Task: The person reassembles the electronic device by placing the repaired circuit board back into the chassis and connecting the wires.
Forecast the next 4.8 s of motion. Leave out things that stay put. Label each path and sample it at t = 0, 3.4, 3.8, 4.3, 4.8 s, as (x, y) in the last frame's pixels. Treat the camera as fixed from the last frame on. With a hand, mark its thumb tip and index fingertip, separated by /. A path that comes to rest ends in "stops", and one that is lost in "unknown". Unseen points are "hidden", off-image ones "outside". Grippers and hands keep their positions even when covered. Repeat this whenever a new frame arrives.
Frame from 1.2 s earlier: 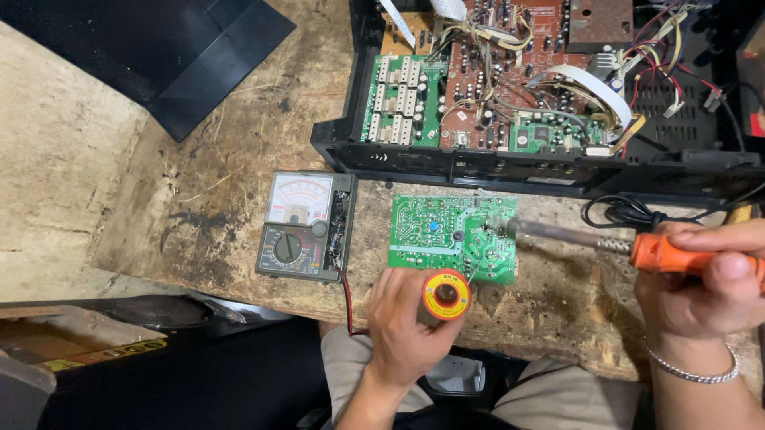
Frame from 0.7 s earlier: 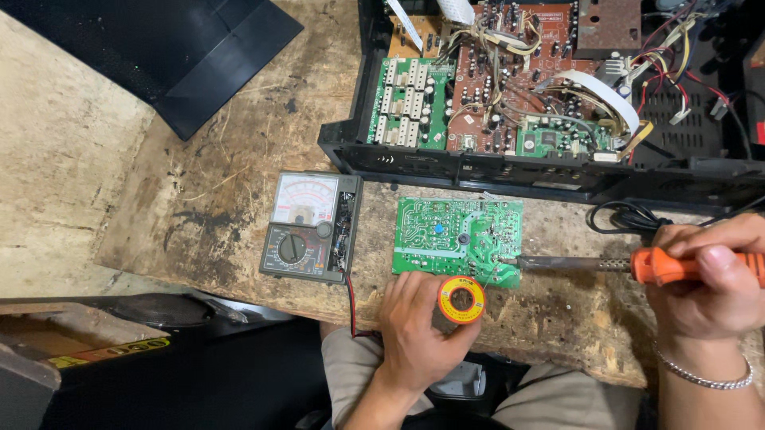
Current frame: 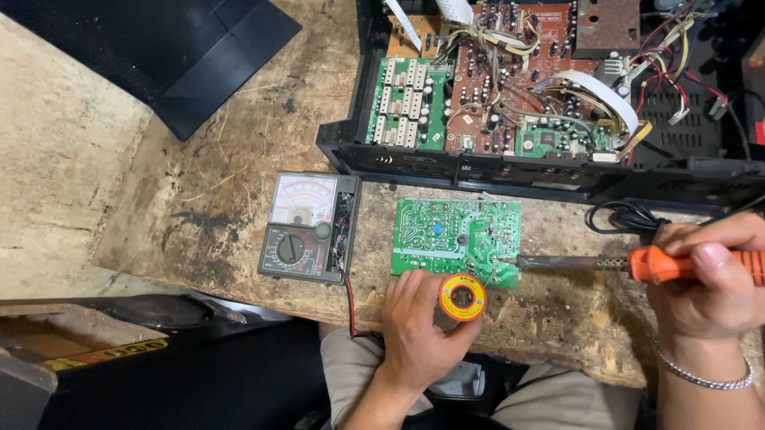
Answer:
yellow and orange solder spool: (461, 299) (371, 210) stops
red multimeter probe with lead: hidden hidden (531, 325) (612, 295) (614, 217)
black multimeter probe with lead: hidden hidden (480, 368) (381, 307) (338, 312)
left hand: (480, 302)/(451, 287) (319, 327)/(239, 302) (477, 427)/(480, 388) (398, 350)/(394, 341) (331, 299)/(361, 274)

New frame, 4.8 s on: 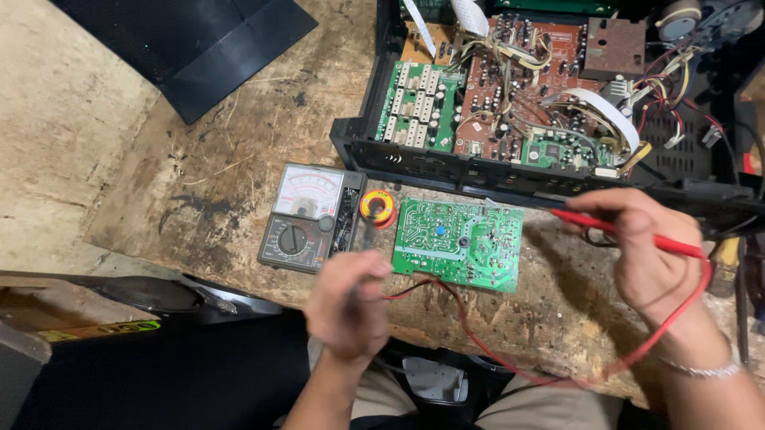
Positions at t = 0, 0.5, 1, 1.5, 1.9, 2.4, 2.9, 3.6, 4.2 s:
red multimeter probe with lead: (622, 231) (589, 247) (507, 325) (646, 253) (478, 369) (532, 359) (627, 312) (662, 260) (494, 402)
black multimeter probe with lead: (353, 305) (333, 268) (504, 385) (500, 388) (497, 391) (493, 394) outside (163, 403) outside
left hand: (348, 291)/(377, 269) (351, 256)/(321, 306) (530, 380)/(494, 382) (480, 409)/(447, 417) (377, 409)/(404, 420) (514, 408)/(478, 412) outside outside/(151, 414) outside
right hand: (640, 214)/(580, 210) (587, 286)/(593, 243) (549, 340)/(485, 309) (696, 241)/(620, 235) (501, 371)/(493, 361) (559, 359)/(513, 363) (630, 285)/(563, 294) (649, 251)/(632, 196) (517, 426)/(499, 388)

